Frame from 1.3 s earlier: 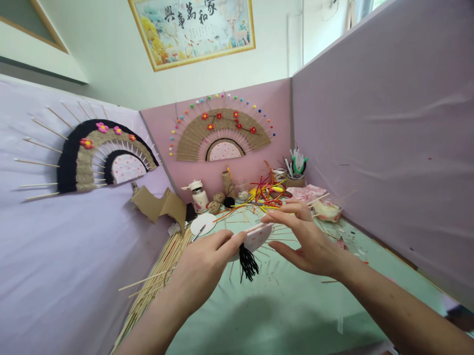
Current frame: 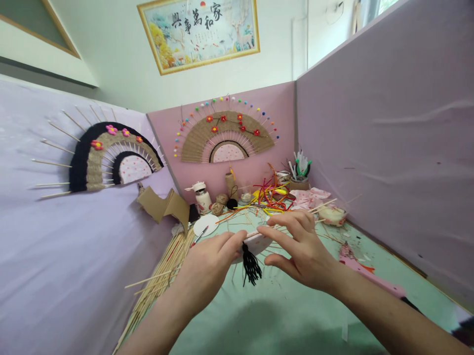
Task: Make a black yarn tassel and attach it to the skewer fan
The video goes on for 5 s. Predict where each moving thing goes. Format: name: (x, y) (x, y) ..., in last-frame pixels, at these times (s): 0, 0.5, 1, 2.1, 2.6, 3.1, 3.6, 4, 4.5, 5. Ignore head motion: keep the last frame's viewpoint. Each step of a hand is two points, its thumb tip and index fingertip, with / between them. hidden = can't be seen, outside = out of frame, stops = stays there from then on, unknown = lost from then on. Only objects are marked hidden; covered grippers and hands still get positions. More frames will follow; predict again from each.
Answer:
right hand: (265, 260)/(259, 231) (257, 273)/(249, 238) (281, 251)/(278, 226) (275, 235)/(274, 227) (288, 221)/(288, 226) unknown

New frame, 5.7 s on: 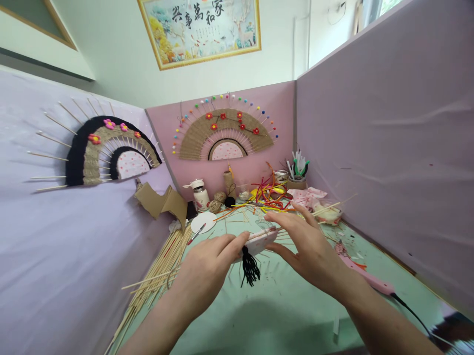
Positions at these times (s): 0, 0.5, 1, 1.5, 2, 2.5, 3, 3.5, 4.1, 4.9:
skewer fan with pink base and black tassel: (252, 245) (253, 244) (253, 243) (253, 242) (254, 243) (255, 244) (251, 246) (271, 225) hidden hidden
short piece of jute twine: hidden hidden hidden hidden hidden hidden hidden (222, 246) (244, 266) (208, 244)
left hand: (235, 253)/(248, 233) (235, 253)/(247, 234) (237, 254)/(248, 235) (237, 252)/(248, 233) (237, 254)/(253, 235) (234, 254)/(251, 238) (235, 257)/(245, 231) (200, 261)/(198, 254) (222, 265)/(227, 272) (191, 207)/(197, 201)
right hand: (271, 240)/(266, 218) (320, 233)/(324, 233) (329, 216)/(322, 218) (359, 229)/(366, 204) (281, 270)/(276, 235) (288, 250)/(286, 226) (271, 237)/(258, 216) (296, 220)/(288, 197) unknown

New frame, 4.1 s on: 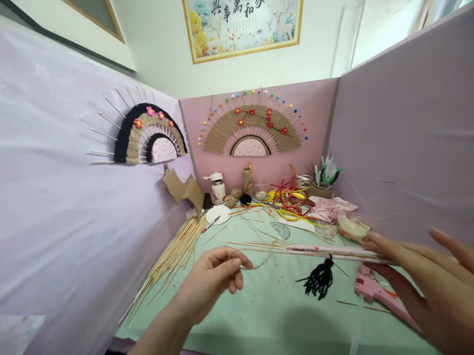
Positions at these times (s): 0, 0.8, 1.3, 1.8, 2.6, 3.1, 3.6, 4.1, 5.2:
skewer fan with pink base and black tassel: hidden hidden (290, 249) (269, 242) (282, 274) (283, 275) (285, 274) (253, 244) (259, 267)
pink hot glue gun: (383, 297) (383, 297) (383, 297) hidden hidden hidden hidden (399, 294) hidden
short piece of jute twine: (261, 262) (226, 234) (239, 230) stops
left hand: (243, 256)/(246, 263) (215, 196)/(221, 192) (217, 215)/(223, 202) unknown

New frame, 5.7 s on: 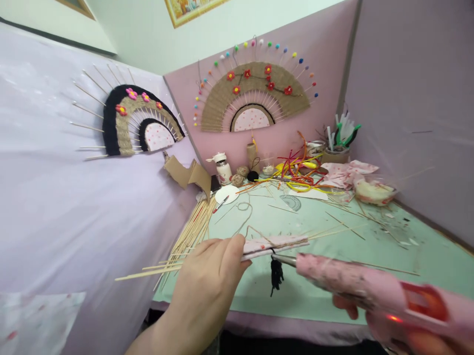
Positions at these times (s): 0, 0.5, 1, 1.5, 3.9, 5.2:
skewer fan with pink base and black tassel: (268, 247) (270, 244) (271, 243) (270, 243) (256, 218) (263, 233)
pink hot glue gun: hidden (317, 275) (309, 272) (320, 272) (446, 243) (410, 265)
left hand: (245, 256)/(247, 245) (247, 258)/(247, 241) (250, 258)/(247, 240) (246, 257)/(247, 241) (235, 222)/(233, 210) (225, 223)/(238, 211)

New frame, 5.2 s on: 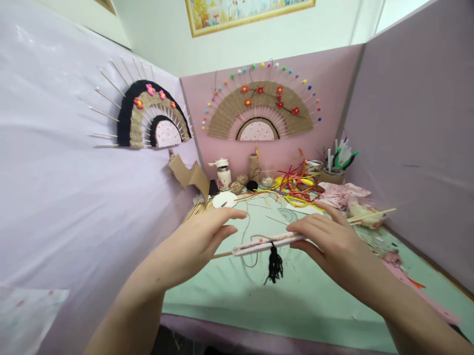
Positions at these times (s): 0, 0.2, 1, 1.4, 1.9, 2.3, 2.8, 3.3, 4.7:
skewer fan with pink base and black tassel: (270, 243) (272, 251) (273, 246) (274, 246) (274, 247) (275, 244) (274, 235) (279, 230) (292, 231)
left hand: (235, 228)/(247, 218) (250, 238)/(262, 243) (231, 245)/(250, 243) (229, 252)/(245, 249) (228, 262)/(241, 254) (225, 262)/(239, 253) (245, 241)/(261, 226) (266, 235)/(276, 224) (273, 236)/(303, 219)
right hand: (292, 238)/(289, 235) (295, 245)/(291, 243) (297, 241)/(294, 236) (298, 241)/(294, 236) (298, 242)/(295, 236) (300, 239)/(296, 233) (298, 227)/(293, 224) (300, 222)/(297, 222) (305, 224)/(302, 227)

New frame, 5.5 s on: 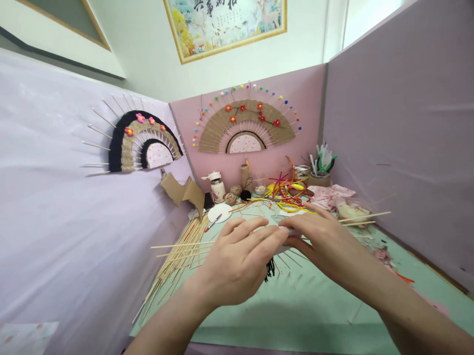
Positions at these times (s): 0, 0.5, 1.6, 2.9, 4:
skewer fan with pink base and black tassel: (270, 237) (264, 242) (252, 243) (217, 254) (224, 257)
short piece of jute twine: (226, 231) (226, 231) (226, 231) (253, 210) (257, 224)
left hand: (259, 250)/(288, 234) (227, 256)/(251, 240) (242, 237)/(241, 233) (208, 236)/(215, 229) (199, 245)/(208, 237)
right hand: (284, 235)/(281, 234) (285, 235)/(282, 233) (273, 255)/(265, 248) (259, 201)/(264, 201) (266, 217)/(273, 224)

